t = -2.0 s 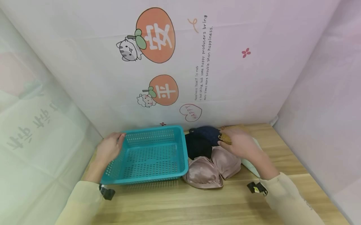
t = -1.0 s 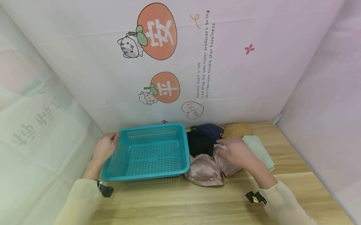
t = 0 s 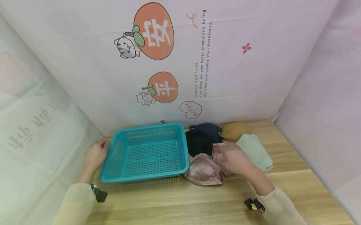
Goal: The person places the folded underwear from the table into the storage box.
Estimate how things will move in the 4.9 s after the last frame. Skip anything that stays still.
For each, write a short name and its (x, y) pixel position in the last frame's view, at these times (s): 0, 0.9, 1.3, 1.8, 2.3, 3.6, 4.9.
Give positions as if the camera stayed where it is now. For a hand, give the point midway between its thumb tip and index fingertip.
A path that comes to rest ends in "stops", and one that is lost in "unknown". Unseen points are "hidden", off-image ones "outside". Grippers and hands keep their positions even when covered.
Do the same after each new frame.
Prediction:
right hand: (219, 154) (216, 161) (214, 163) (213, 165) (211, 167) (207, 169) (218, 169)

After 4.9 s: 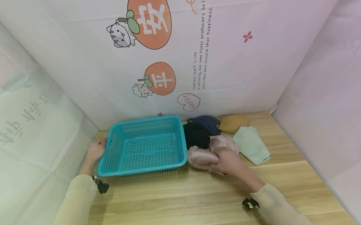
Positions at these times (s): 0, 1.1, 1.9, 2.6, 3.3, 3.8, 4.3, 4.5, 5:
pink satin bra with lace trim: (205, 159) (197, 142) (177, 140) (163, 144) (156, 150) (155, 155) (158, 156) stops
right hand: (217, 163) (208, 145) (189, 142) (175, 146) (168, 149) (166, 152) (167, 153) (168, 153) (172, 148)

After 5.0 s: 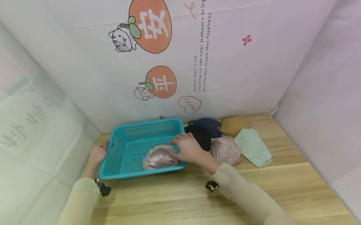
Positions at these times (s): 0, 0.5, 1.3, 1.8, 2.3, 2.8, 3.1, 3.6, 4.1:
right hand: (173, 150) (177, 147) (186, 145) (190, 144) (196, 144) (203, 143) (208, 144) (216, 144) (222, 143)

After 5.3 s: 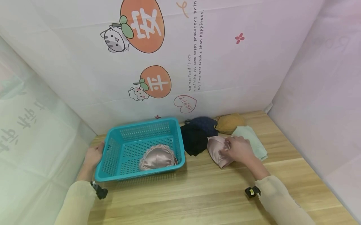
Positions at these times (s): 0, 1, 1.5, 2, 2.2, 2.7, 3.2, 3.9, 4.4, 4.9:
plain pink satin bra: (221, 151) (220, 151) (220, 151) (219, 151) (219, 150) (219, 149) (215, 146) (209, 141) (206, 139) (203, 136)
right hand: (227, 146) (225, 150) (225, 150) (228, 154) (229, 154) (227, 150) (225, 149) (220, 145) (216, 142) (214, 140)

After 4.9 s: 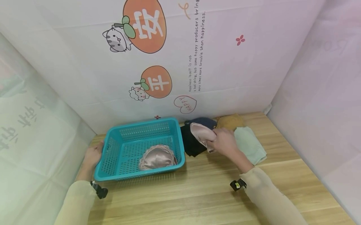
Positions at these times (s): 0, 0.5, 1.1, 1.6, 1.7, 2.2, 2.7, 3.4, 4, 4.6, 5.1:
plain pink satin bra: (204, 136) (201, 134) (197, 131) (192, 129) (191, 128) (185, 127) (178, 125) (171, 125) (165, 125) (161, 127) (160, 134)
right hand: (214, 140) (211, 139) (205, 134) (201, 132) (201, 131) (195, 129) (188, 128) (182, 129) (175, 128) (170, 130) (168, 132)

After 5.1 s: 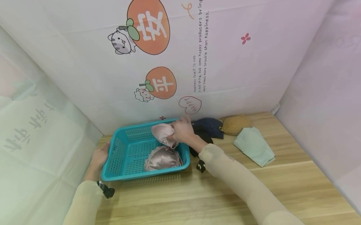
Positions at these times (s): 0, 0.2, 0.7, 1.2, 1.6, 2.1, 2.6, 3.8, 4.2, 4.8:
plain pink satin bra: (165, 135) (167, 143) stops
right hand: (173, 133) (173, 133) (176, 132) (180, 130) (181, 129) (187, 128) (195, 127) (202, 135) (202, 137) (203, 142)

